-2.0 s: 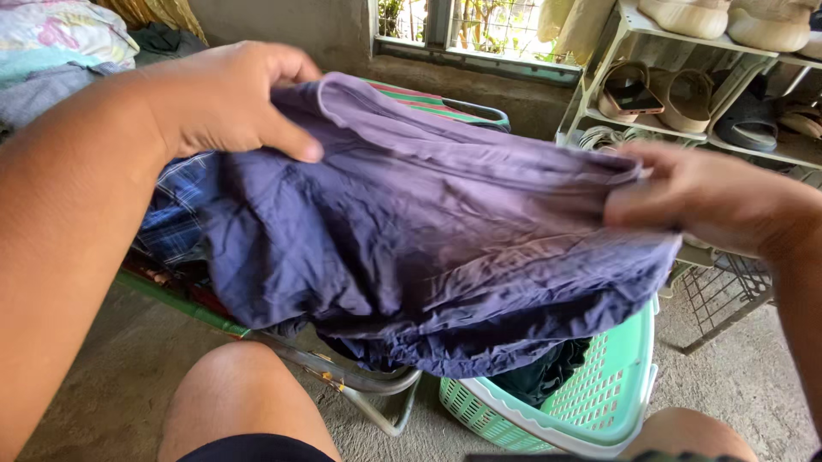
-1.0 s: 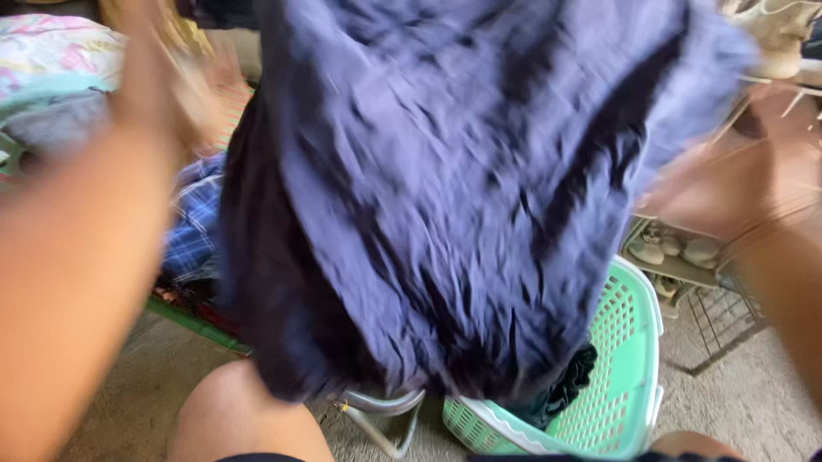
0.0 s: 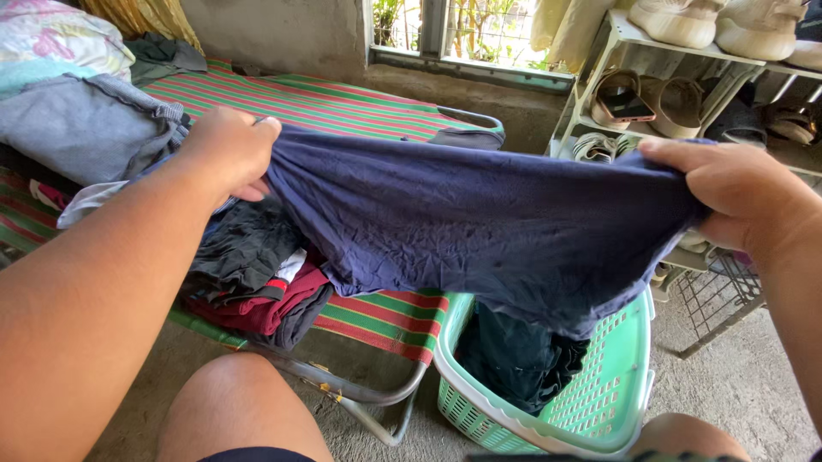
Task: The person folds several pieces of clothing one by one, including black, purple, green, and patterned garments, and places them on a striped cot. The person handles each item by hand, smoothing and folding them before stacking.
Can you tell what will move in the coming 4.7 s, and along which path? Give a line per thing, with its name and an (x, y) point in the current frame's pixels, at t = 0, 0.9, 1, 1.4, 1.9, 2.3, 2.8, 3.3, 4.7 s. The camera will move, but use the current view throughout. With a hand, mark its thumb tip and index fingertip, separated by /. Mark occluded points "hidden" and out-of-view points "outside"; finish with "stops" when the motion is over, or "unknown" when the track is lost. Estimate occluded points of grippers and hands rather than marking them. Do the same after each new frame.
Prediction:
purple shirt: (475, 225) (466, 160) (473, 173) (474, 199) (497, 120) (499, 207) (481, 224) (469, 248) (460, 229)
left hand: (273, 118)/(273, 143) (213, 31)/(228, 27) (217, 44)/(229, 45) (215, 79)/(216, 79) outside (224, 92)/(237, 88) (236, 134)/(225, 132) (279, 128)/(286, 131) (365, 141)/(353, 108)
right hand: (662, 138)/(646, 158) (736, 90)/(720, 88) (718, 100)/(705, 100) (727, 140)/(711, 123) (755, 100)/(747, 73) (752, 131)/(734, 112) (718, 166)/(707, 163) (638, 144)/(611, 157) (579, 141)/(562, 129)

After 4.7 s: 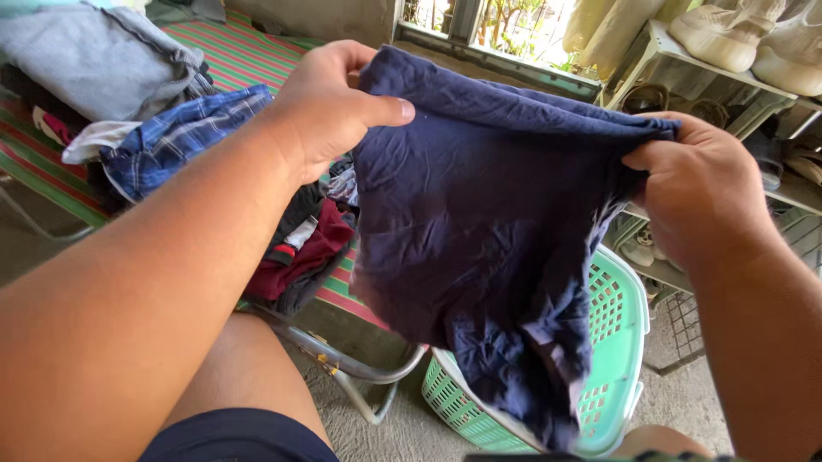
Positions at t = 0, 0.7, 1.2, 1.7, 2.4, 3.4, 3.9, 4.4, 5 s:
purple shirt: (488, 218) (496, 210) (458, 264) (441, 268) (473, 199) (471, 227) (471, 243) (451, 252) (259, 117)
left hand: (405, 114)/(396, 76) (361, 1)/(442, 59) (389, 191)/(405, 201) (368, 192)/(373, 178) (382, 144)/(394, 141) (481, 190)/(481, 187) (445, 210)/(441, 201) (418, 226)/(429, 235) (215, 124)/(245, 122)
right hand: (627, 144)/(612, 130) (674, 91)/(612, 104) (539, 235)/(525, 236) (522, 263)/(504, 223) (577, 182)/(561, 178) (512, 149)/(497, 154) (519, 196)/(480, 203) (479, 232)/(462, 236) (469, 247)/(454, 259)

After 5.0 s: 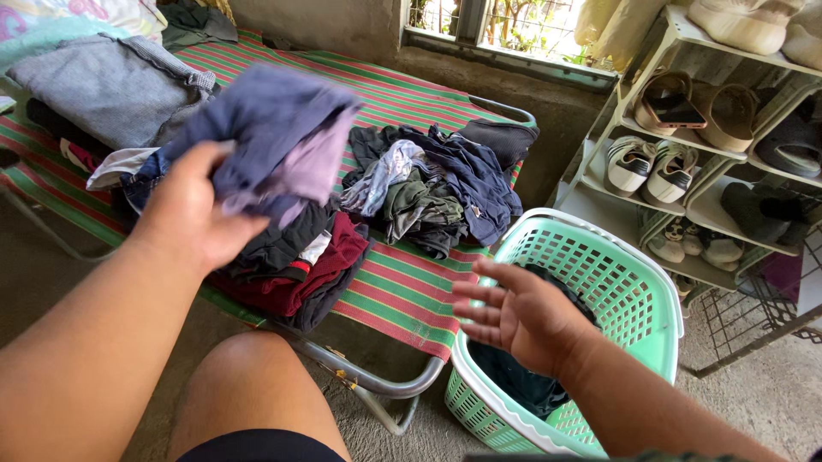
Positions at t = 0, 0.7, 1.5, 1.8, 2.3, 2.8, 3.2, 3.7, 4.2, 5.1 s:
purple shirt: (270, 139) (269, 205) (279, 199) (280, 187) stops
olive green garment with gray trim: (421, 205) (421, 205) (421, 205) (421, 205) (421, 205) (421, 205) (454, 192) (469, 151) (496, 242) (399, 306)
left hand: (228, 149)/(256, 145) (343, 241)/(307, 175) (336, 251)/(330, 184) (347, 290)/(338, 200) (317, 279)/(327, 220) (418, 234)/(419, 202) (422, 206)/(414, 194) (432, 49)/(425, 53) (401, 128)/(404, 133) (286, 209)/(301, 202)
right hand: (483, 256)/(469, 268) (431, 329)/(442, 297) (435, 354)/(436, 309) (433, 358)/(434, 312) (436, 358)/(437, 312) (438, 360)/(438, 314) (441, 363)/(441, 317) (441, 349)/(452, 299) (537, 230)/(499, 227) (578, 204)/(536, 221)

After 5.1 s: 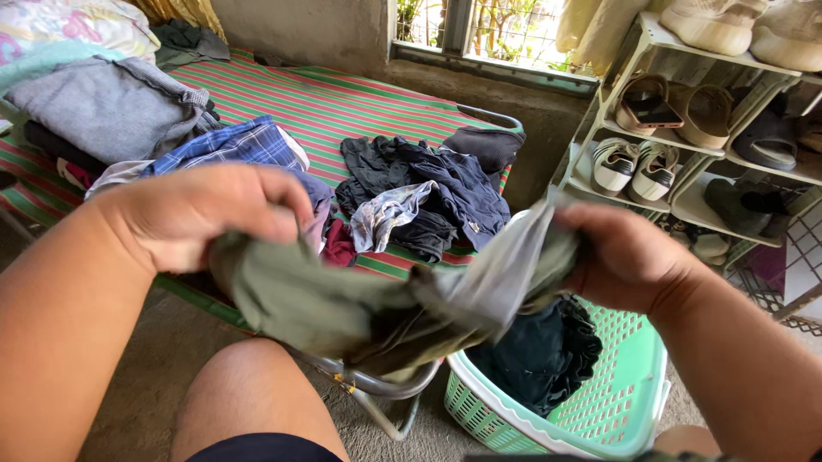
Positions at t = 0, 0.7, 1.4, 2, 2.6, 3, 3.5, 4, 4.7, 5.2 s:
olive green garment with gray trim: (392, 302) (486, 279) (436, 270) (417, 257) (415, 206) (440, 298) (440, 263) (429, 263) (429, 269) (443, 243)
left hand: (286, 221)/(300, 214) (312, 243)/(306, 223) (412, 177)/(427, 165) (277, 187)/(261, 171) (200, 61)/(298, 65) (339, 231)/(369, 238) (296, 214)/(307, 212) (292, 215)/(301, 188) (309, 227)/(315, 208) (290, 194)/(294, 190)
right hand: (561, 208)/(524, 225) (569, 193)/(525, 214) (495, 350)/(476, 338) (614, 206)/(582, 218) (681, 134)/(616, 152) (558, 240)/(528, 244) (597, 218)/(579, 225) (595, 222)/(585, 203) (585, 254)/(578, 212) (625, 215)/(607, 229)

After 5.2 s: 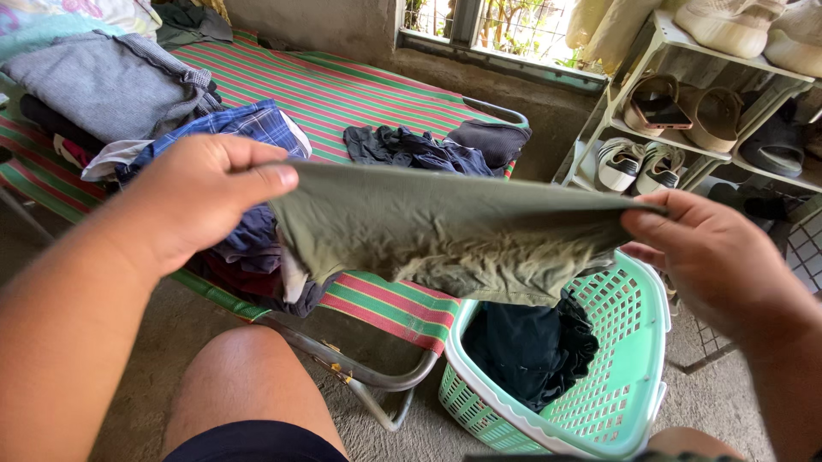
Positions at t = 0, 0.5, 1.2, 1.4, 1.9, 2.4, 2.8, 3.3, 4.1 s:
olive green garment with gray trim: (450, 231) (471, 244) (473, 311) (477, 291) (468, 264) (455, 263) (447, 289) (523, 233) (430, 297)
left hand: (291, 174)/(294, 171) (316, 135)/(323, 146) (507, 161)/(531, 211) (476, 212)/(470, 215) (415, 210)/(403, 212) (445, 175)/(431, 169) (491, 226)/(485, 218) (421, 285)/(424, 280) (441, 226)/(446, 224)
right hand: (634, 209)/(614, 223) (638, 172)/(600, 184) (480, 205)/(464, 201) (506, 208)/(486, 203) (549, 211)/(532, 208) (564, 202)/(557, 150) (503, 210)/(503, 210) (638, 100)/(633, 108) (529, 336)/(513, 314)

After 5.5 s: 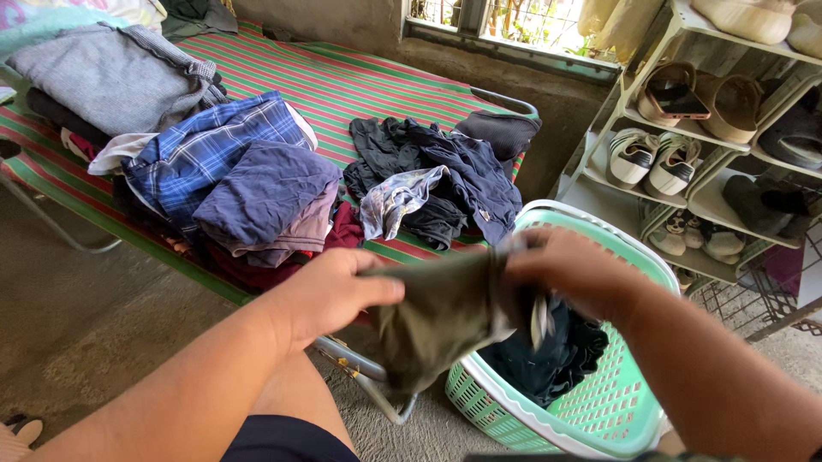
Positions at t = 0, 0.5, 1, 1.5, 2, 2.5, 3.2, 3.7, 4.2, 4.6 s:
olive green garment with gray trim: (450, 308) (395, 295) (406, 279) (403, 290) (402, 289) (435, 278) (451, 277) (450, 309) (462, 278) (421, 295)
left hand: (402, 289)/(407, 285) (362, 300)/(341, 267) (410, 337)/(385, 276) (363, 320)/(380, 299) (373, 302)/(347, 285) (412, 272)/(423, 250) (416, 217)/(440, 233) (428, 260)/(453, 274) (394, 224)/(438, 248) (365, 209)/(445, 234)
right hand: (503, 272)/(493, 261) (442, 320)/(459, 286) (447, 375)/(449, 319) (451, 379)/(453, 319) (453, 383)/(453, 319) (492, 270)/(437, 301) (493, 229)/(467, 225) (503, 225)/(461, 234) (462, 242)/(432, 228) (409, 275)/(421, 252)

